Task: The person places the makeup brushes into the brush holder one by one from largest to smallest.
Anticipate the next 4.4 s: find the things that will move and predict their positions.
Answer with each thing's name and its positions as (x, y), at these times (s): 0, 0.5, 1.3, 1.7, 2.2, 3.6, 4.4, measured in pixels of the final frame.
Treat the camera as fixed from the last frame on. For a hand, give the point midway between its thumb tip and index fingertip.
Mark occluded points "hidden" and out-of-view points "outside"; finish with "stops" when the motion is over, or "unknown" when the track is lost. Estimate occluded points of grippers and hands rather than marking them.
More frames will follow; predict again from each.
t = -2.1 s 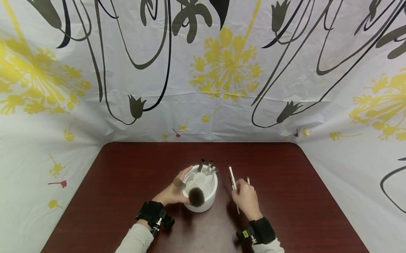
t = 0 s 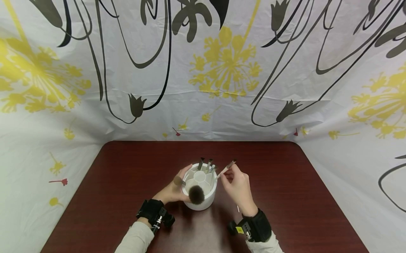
small white makeup brush: (225, 170) (225, 170) (221, 174) (220, 175) (217, 178) (215, 186) (215, 186)
right hand: (225, 174) (224, 175) (220, 177) (219, 178) (222, 178) (249, 180) (254, 191)

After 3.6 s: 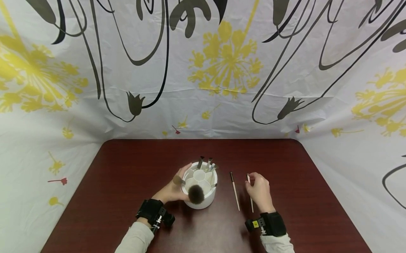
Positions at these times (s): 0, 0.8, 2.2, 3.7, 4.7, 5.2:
small white makeup brush: (251, 193) (251, 193) (249, 189) (244, 173) (236, 168) (231, 170)
right hand: (250, 179) (255, 190) (252, 192) (247, 177) (239, 174) (232, 174)

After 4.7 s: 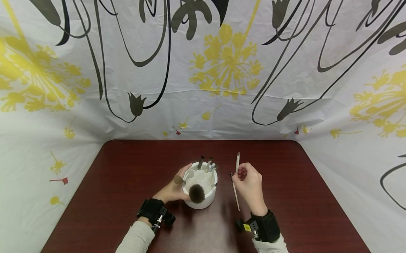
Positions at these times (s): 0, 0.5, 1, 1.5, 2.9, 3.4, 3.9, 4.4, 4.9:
small white makeup brush: (237, 168) (231, 170) (228, 173) (227, 174) (222, 177) (215, 183) stops
right hand: (239, 173) (232, 174) (229, 174) (227, 177) (224, 179) (233, 176) (240, 177) (241, 180) (240, 185)

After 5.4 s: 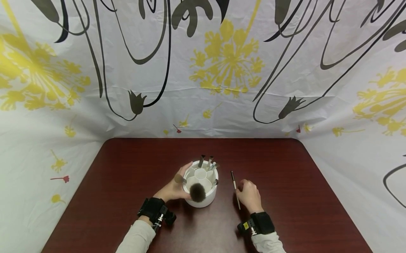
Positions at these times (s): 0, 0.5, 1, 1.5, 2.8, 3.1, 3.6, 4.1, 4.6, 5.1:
thin black-tipped makeup brush: (235, 190) (235, 190) (234, 188) (235, 189) (237, 184) (236, 182) (236, 182) (231, 181) (234, 180) hidden
right hand: (241, 188) (239, 190) (239, 190) (239, 190) (238, 186) (236, 182) (236, 181) (234, 180) (233, 176) (234, 175)

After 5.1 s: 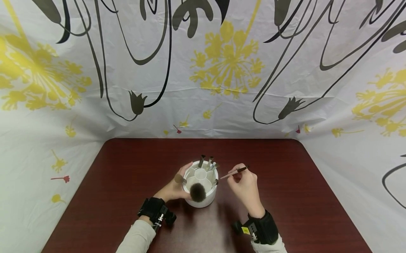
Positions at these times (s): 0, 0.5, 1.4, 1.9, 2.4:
thin black-tipped makeup brush: (233, 173) (232, 173) (228, 173) (227, 174) (224, 175)
right hand: (234, 175) (231, 175) (227, 176) (225, 176) (223, 177)

